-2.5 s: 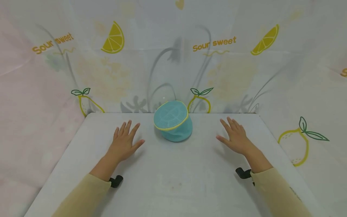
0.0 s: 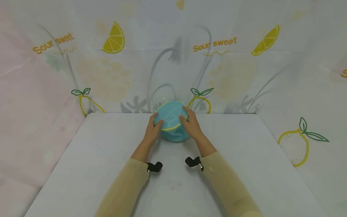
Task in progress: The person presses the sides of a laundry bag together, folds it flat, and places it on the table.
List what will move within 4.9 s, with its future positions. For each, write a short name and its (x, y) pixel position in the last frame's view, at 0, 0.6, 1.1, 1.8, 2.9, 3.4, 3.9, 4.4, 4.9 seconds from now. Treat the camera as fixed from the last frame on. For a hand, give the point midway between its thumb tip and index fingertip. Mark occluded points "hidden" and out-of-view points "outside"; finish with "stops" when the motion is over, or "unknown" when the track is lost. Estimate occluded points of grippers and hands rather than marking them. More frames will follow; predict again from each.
left hand: (157, 115) (159, 117) (160, 117) (165, 119) (164, 120) stops
right hand: (179, 110) (178, 112) (178, 113) (180, 115) (181, 118) stops

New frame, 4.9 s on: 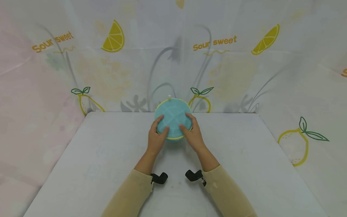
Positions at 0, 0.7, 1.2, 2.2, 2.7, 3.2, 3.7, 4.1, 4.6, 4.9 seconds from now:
blue mesh laundry bag with yellow trim: (173, 120) (176, 121) (176, 122) (174, 126) (174, 127) (175, 129) stops

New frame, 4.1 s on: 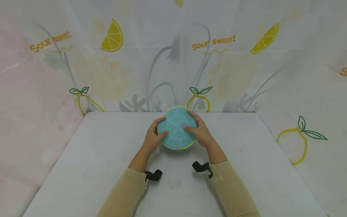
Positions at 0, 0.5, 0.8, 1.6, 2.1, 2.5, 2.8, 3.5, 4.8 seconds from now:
right hand: (183, 119) (183, 120) (183, 121) (184, 121) (185, 121) (184, 121) (182, 124) (181, 127) (181, 127)

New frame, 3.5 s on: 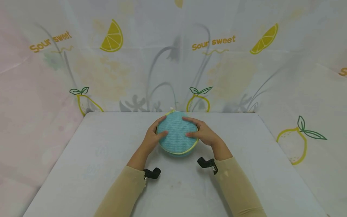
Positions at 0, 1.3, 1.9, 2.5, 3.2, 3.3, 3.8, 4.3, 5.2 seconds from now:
right hand: (181, 127) (181, 127) (181, 128) (181, 129) (183, 126) (183, 125) (185, 121) stops

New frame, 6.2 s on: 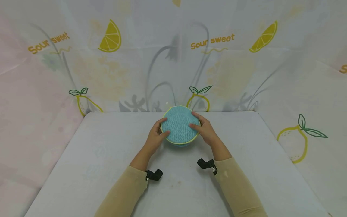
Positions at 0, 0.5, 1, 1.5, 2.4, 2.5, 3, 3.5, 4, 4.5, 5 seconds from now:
left hand: (166, 125) (165, 124) (163, 123) (162, 124) (163, 125) (164, 125) (165, 126) (167, 127) (170, 129) (170, 131) unknown
right hand: (188, 118) (187, 119) (187, 120) (187, 121) (187, 122) (187, 122) (187, 123) (183, 126) (181, 129) stops

